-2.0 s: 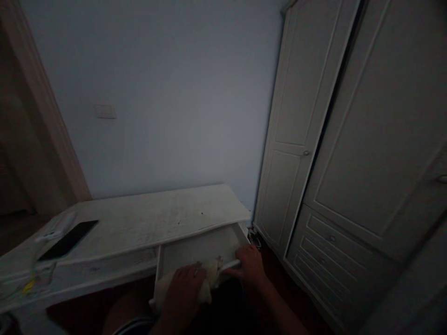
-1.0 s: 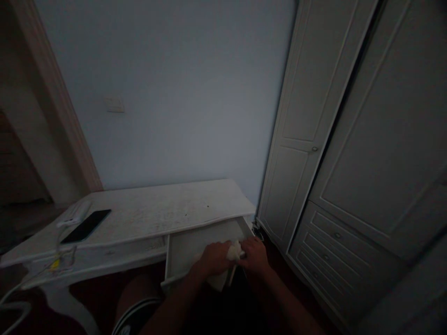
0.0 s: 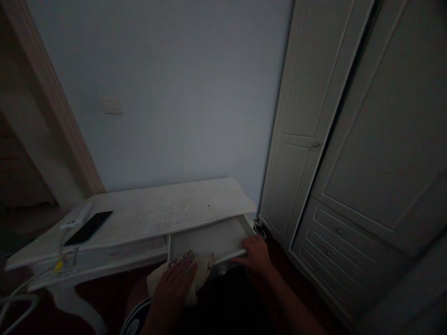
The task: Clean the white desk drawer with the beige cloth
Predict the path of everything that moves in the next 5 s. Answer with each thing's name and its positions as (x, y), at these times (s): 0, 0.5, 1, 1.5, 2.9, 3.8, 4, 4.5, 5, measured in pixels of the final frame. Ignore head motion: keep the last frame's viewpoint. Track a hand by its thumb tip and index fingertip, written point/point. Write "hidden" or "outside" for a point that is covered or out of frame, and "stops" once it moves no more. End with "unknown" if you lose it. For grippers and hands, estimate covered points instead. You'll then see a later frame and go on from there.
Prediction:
beige cloth: (185, 277) (188, 282) (200, 277) (182, 285) (217, 261) (218, 260) (221, 262) (186, 278) (216, 265)
left hand: (176, 283)/(196, 266) (189, 295)/(205, 283) (193, 282)/(209, 264) (166, 290)/(187, 272) (213, 267)/(216, 251) (208, 273)/(215, 254) (210, 271)/(218, 254) (173, 293)/(188, 268) (205, 275)/(214, 256)

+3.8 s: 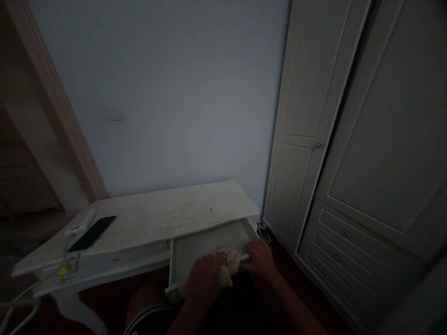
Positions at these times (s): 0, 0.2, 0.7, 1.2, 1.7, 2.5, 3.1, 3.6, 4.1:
beige cloth: (221, 266) (224, 268) (189, 285) (219, 271) (198, 279) (188, 288) (214, 274) (194, 284) (221, 273)
left hand: (211, 279)/(218, 260) (213, 277)/(221, 259) (176, 301)/(191, 274) (208, 281)/(217, 262) (189, 290)/(200, 267) (172, 298)/(189, 275) (204, 282)/(215, 264) (182, 292)/(196, 271) (210, 277)/(219, 262)

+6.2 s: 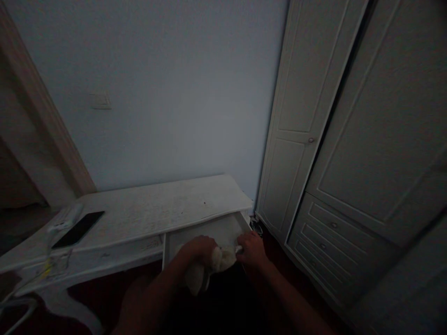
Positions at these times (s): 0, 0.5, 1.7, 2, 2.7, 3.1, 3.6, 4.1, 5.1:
beige cloth: (211, 262) (244, 251) (202, 270) (188, 276) (223, 256) (194, 273) (205, 268) (196, 271) (187, 278)
left hand: (210, 271)/(213, 258) (243, 254)/(243, 242) (206, 277)/(217, 258) (180, 286)/(190, 265) (223, 265)/(225, 249) (184, 282)/(196, 263) (213, 278)/(210, 262) (188, 277)/(198, 265) (175, 284)/(191, 266)
right hand: (233, 255)/(238, 248) (252, 248)/(249, 240) (230, 261)/(234, 249) (229, 258)/(233, 247) (233, 253)/(236, 248) (230, 256)/(235, 247) stops

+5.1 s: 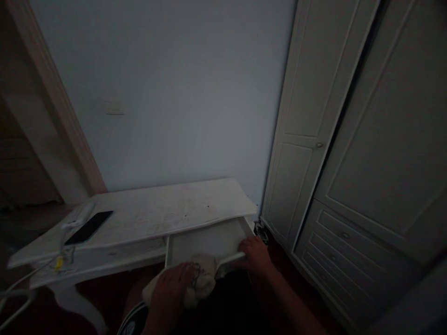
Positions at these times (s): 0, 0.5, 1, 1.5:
beige cloth: (190, 280) (209, 270) (237, 258) (224, 261)
left hand: (178, 285)/(194, 268) (209, 274)/(210, 264) (251, 261)/(239, 252) (211, 275)/(207, 261)
right hand: (232, 262)/(239, 253) (233, 261)/(241, 255) (255, 250)/(251, 236) (223, 249)/(227, 248)

